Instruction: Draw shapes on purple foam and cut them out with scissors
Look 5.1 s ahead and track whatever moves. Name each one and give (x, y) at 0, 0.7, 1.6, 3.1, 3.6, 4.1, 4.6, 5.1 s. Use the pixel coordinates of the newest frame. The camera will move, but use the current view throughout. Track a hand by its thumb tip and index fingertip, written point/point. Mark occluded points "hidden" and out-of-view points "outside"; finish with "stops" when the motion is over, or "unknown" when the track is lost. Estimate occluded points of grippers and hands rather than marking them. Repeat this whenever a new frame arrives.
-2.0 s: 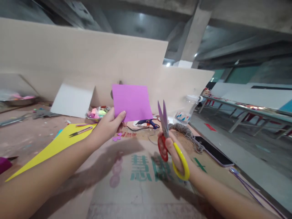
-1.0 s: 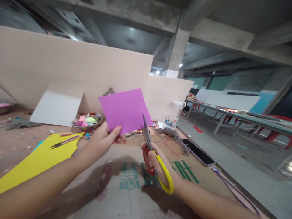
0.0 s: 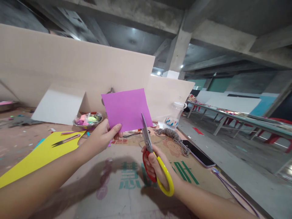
red and yellow handled scissors: (152, 153) (150, 155) (145, 158) stops
large purple foam sheet: (127, 110) (129, 108) (130, 109) (132, 118) (137, 121) (136, 123) (139, 126) (138, 127)
left hand: (122, 124)/(118, 132) (118, 119)/(111, 126) (119, 119)/(113, 130) (120, 120)/(112, 131) (124, 126)/(115, 135) (122, 122)/(115, 133) (125, 127)/(116, 137) (125, 127)/(117, 137)
right hand: (149, 152)/(143, 154) (145, 155)/(141, 157) (142, 161)/(138, 163) (142, 162)/(137, 163) stops

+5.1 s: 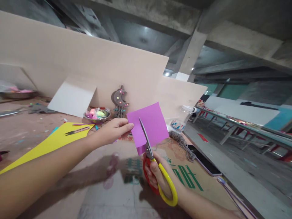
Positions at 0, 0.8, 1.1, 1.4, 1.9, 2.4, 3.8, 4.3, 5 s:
red and yellow handled scissors: (152, 158) (153, 159) (153, 159) (153, 159) (152, 156) (151, 157) (159, 151) stops
large purple foam sheet: (148, 126) (150, 128) (150, 129) (150, 132) (147, 133) (144, 136) (138, 136) hidden hidden
left hand: (136, 125)/(126, 134) (137, 128)/(129, 138) (137, 128)/(129, 138) (138, 131)/(127, 141) (139, 132)/(128, 141) (136, 134)/(124, 142) (119, 139)/(125, 124) unknown
right hand: (151, 161)/(144, 162) (153, 161)/(140, 157) (152, 162)/(141, 159) (153, 159)/(143, 160) (151, 157)/(147, 164) (152, 154)/(143, 158) (144, 138)/(147, 143) unknown

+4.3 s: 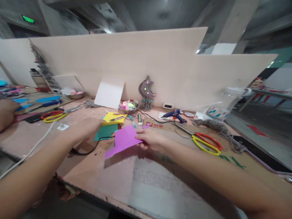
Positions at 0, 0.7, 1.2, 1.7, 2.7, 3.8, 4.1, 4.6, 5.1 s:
small purple foam strip: (148, 141) (148, 141) (151, 140) (165, 146) (169, 136) (179, 140) (175, 122) (177, 125) (177, 129)

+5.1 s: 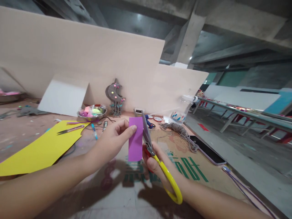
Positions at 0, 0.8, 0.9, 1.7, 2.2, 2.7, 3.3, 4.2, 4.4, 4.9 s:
red and yellow handled scissors: (153, 155) (154, 156) (154, 156) (154, 156) (154, 155) (154, 156) (153, 156) (150, 151) (149, 150) (147, 145)
small purple foam strip: (136, 139) (138, 143) (139, 143) (140, 142) (141, 141) (142, 142) (138, 142) (124, 135) stops
left hand: (137, 126)/(133, 135) (139, 130)/(139, 134) (139, 129)/(138, 136) (140, 129)/(141, 135) (140, 131)/(139, 137) (140, 131)/(141, 136) (139, 129)/(141, 131) (132, 121)/(125, 130) stops
right hand: (148, 159)/(143, 154) (148, 158)/(141, 153) (148, 158)/(141, 153) (150, 160)/(141, 152) (151, 159)/(141, 151) (153, 159)/(141, 151) (151, 159)/(142, 153) (147, 153)/(141, 151) (148, 152)/(141, 152) (148, 148)/(138, 150)

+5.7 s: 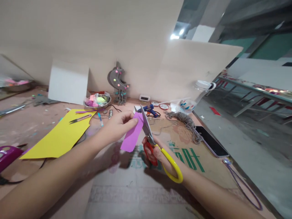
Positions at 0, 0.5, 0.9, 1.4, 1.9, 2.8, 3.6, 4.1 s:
small purple foam strip: (132, 133) (136, 137) (134, 137) (131, 138) (127, 136) (126, 134) (139, 138) (143, 140)
left hand: (138, 120)/(133, 126) (137, 125)/(136, 129) (136, 125)/(134, 130) (135, 124)/(129, 131) (135, 122)/(128, 130) (133, 121)/(126, 130) (138, 129)/(135, 134) (139, 123)/(135, 133)
right hand: (154, 148)/(144, 146) (154, 151)/(143, 147) (153, 152)/(143, 147) (152, 152)/(143, 149) (150, 153)/(143, 150) (149, 153)/(143, 150) (151, 152)/(144, 151) (155, 157)/(143, 151)

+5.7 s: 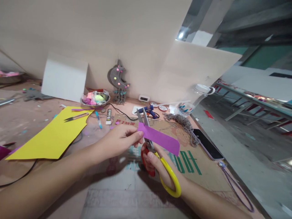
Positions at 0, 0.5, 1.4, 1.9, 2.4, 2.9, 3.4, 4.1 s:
small purple foam strip: (159, 139) (158, 139) (157, 143) (157, 144) (147, 146) (148, 146) (143, 146) (132, 145)
left hand: (144, 132)/(138, 145) (143, 132)/(137, 144) (141, 131)/(132, 143) (140, 131)/(131, 143) (139, 125)/(132, 138) (140, 126)/(131, 137) (139, 125)/(130, 134) (138, 122)/(128, 131)

